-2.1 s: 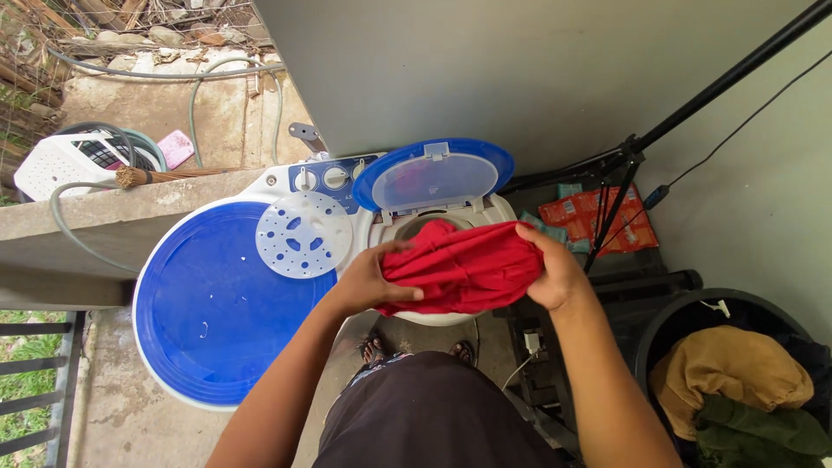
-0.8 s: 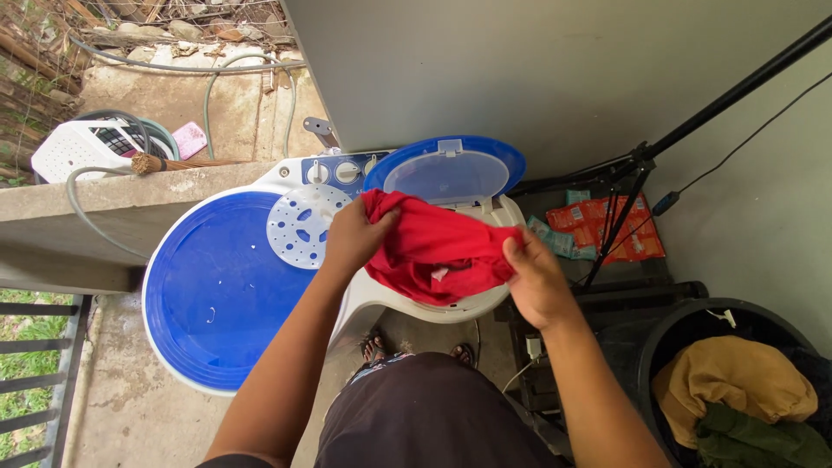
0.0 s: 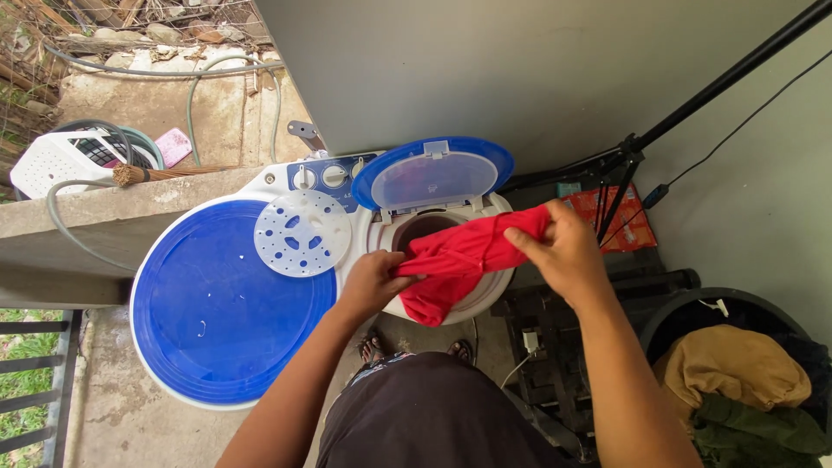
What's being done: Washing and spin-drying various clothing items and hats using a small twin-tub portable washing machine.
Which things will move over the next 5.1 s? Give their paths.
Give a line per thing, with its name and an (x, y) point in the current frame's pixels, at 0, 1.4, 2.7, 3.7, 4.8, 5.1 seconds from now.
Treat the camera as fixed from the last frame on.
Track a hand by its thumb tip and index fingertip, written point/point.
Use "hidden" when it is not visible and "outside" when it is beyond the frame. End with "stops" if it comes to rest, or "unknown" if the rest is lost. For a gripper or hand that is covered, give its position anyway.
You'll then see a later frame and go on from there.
red T-shirt: (458, 260) (441, 262) (421, 265) (408, 256) (439, 256) (449, 266)
left hand: (416, 279)/(408, 261) (398, 222)/(403, 214) (394, 244)/(385, 212) (399, 250)/(384, 211) (428, 263)/(440, 235) (405, 243)/(385, 216)
right hand: (505, 235)/(518, 222) (475, 250)/(461, 249) (454, 278)/(445, 245) (522, 260)/(526, 242) (447, 273)/(452, 260) (482, 261)/(489, 251)

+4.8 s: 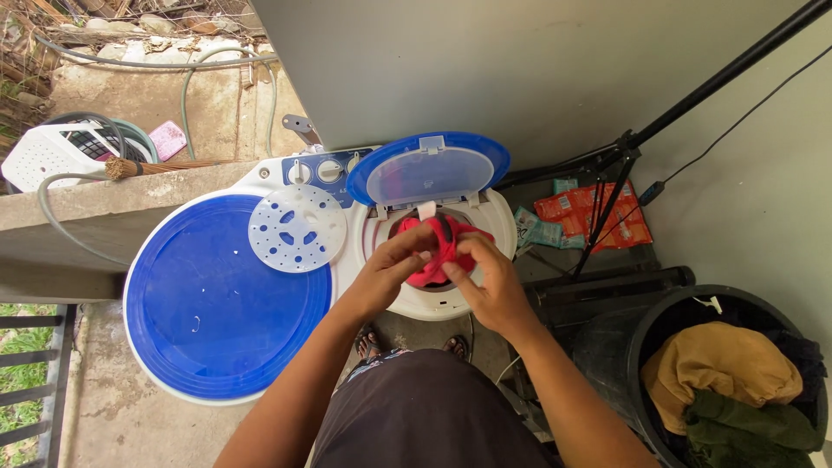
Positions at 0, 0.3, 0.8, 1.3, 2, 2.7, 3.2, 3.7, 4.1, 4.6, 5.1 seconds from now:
red T-shirt: (438, 251) (448, 261) (463, 259) (442, 250) (463, 232) (414, 261) (438, 259) (438, 283) (454, 245) (581, 314) (725, 417)
left hand: (426, 258)/(439, 229) (403, 238)/(383, 211) (421, 255)/(417, 253) (357, 234)/(361, 229) (343, 251)/(343, 237) (314, 258)/(360, 266) (349, 259)/(335, 231) (323, 274)/(304, 267) (399, 232)/(397, 241) (564, 334)/(575, 308) (676, 386)/(685, 371)
right hand: (446, 268)/(451, 254) (481, 255)/(489, 245) (512, 238)/(520, 234) (518, 226)/(528, 218) (579, 219)/(571, 195) (554, 263)/(501, 259) (529, 260)/(553, 240) (547, 275)/(560, 272) (520, 252)/(497, 245) (633, 325)/(608, 302) outside

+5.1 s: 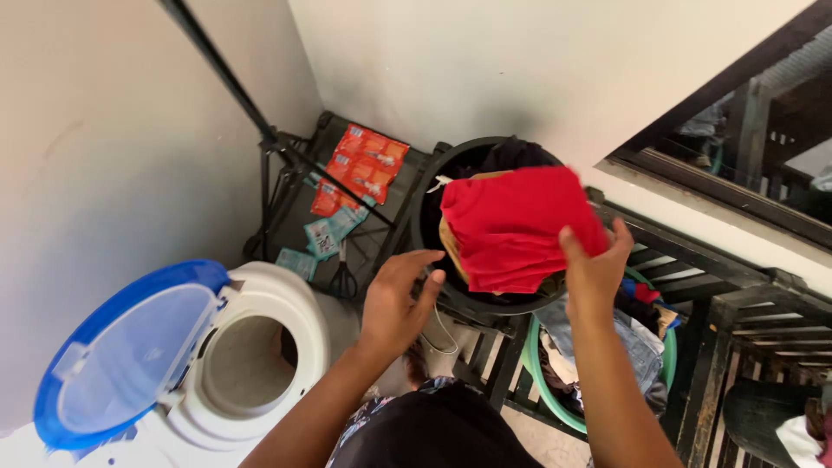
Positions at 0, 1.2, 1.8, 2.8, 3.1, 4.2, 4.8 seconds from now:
red T-shirt: (517, 227) (519, 199) stops
olive-brown garment: hidden hidden hidden (283, 328) (262, 351) (204, 414) (181, 427)
left hand: (439, 276)/(437, 254) (287, 330)/(287, 326) (233, 380)/(226, 377) (228, 378)/(221, 373) (231, 371)/(197, 359) (120, 447)/(115, 454) outside
right hand: (578, 227)/(597, 213) (317, 299)/(309, 293) (325, 316)/(321, 311) (286, 329)/(276, 312) (271, 341)/(256, 337) (284, 360)/(294, 340) (268, 408)/(264, 383)

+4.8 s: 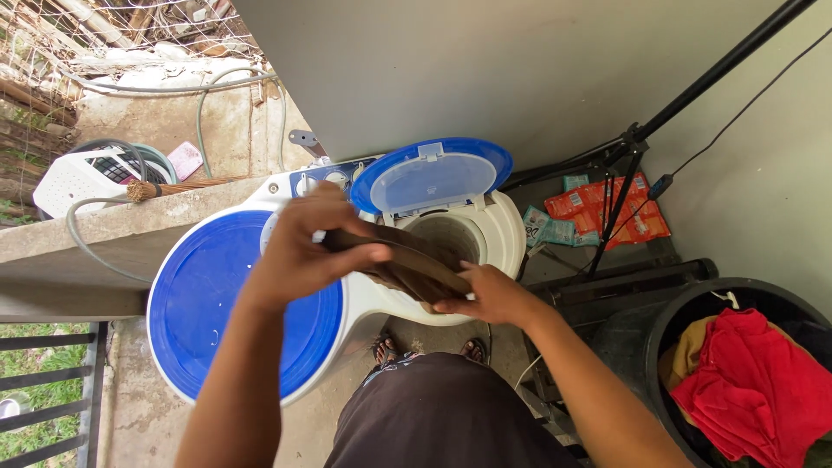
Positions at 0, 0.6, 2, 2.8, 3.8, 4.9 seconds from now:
olive-brown garment: (410, 264) (421, 240) (465, 235) (590, 352) (730, 357) (730, 357)
left hand: (388, 256)/(364, 246) (292, 255)/(281, 247) (482, 273)/(473, 231) (590, 293)/(603, 265) (573, 301)/(573, 291) (372, 239)/(374, 231)
right hand: (437, 309)/(436, 287) (536, 256)/(551, 248) (505, 258)/(485, 221) (616, 357)/(603, 342) (644, 343)/(708, 332) (421, 273)/(419, 263)

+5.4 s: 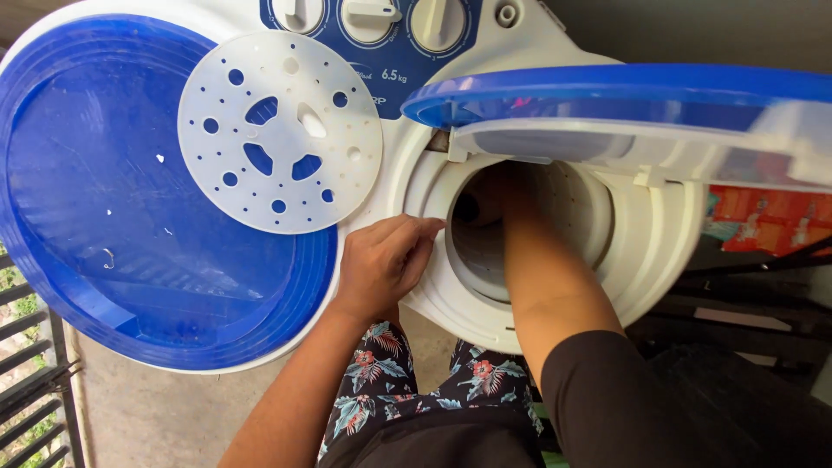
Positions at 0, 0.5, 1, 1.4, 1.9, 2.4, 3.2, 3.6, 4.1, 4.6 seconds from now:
beige shorts: hidden (505, 223) (572, 345) (665, 400) (652, 420) (734, 462) outside outside outside outside
left hand: (430, 239)/(440, 226) (446, 248)/(445, 227) (556, 426)/(557, 383) outside outside outside outside outside outside (764, 465)/(757, 410)
right hand: (464, 196)/(467, 179) (542, 240)/(545, 222) (662, 462)/(724, 377) outside outside outside outside outside outside outside

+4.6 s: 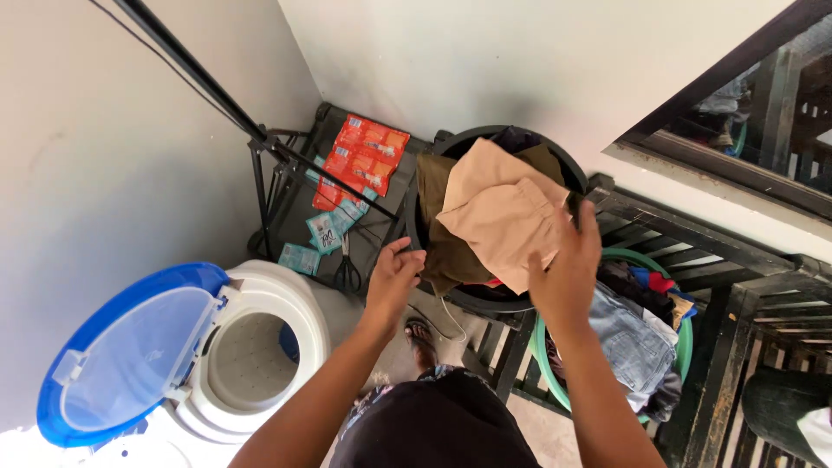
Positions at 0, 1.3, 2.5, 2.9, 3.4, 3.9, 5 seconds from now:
beige shorts: (504, 212) hidden (532, 185) stops
light blue garment: (289, 342) (341, 306) (260, 355) (248, 355) (188, 405) (187, 419) (238, 366)
left hand: (418, 258)/(408, 240) (224, 407)/(214, 399) (230, 392)/(218, 387) (241, 380)/(248, 374) (192, 412)/(190, 412) (157, 413)/(169, 411) (266, 390)/(199, 375)
right hand: (528, 253)/(562, 209) (349, 332)/(344, 327) (276, 350)/(277, 343) (236, 383)/(224, 379) (230, 383)/(220, 366) (209, 443)/(203, 437) (265, 392)/(243, 358)

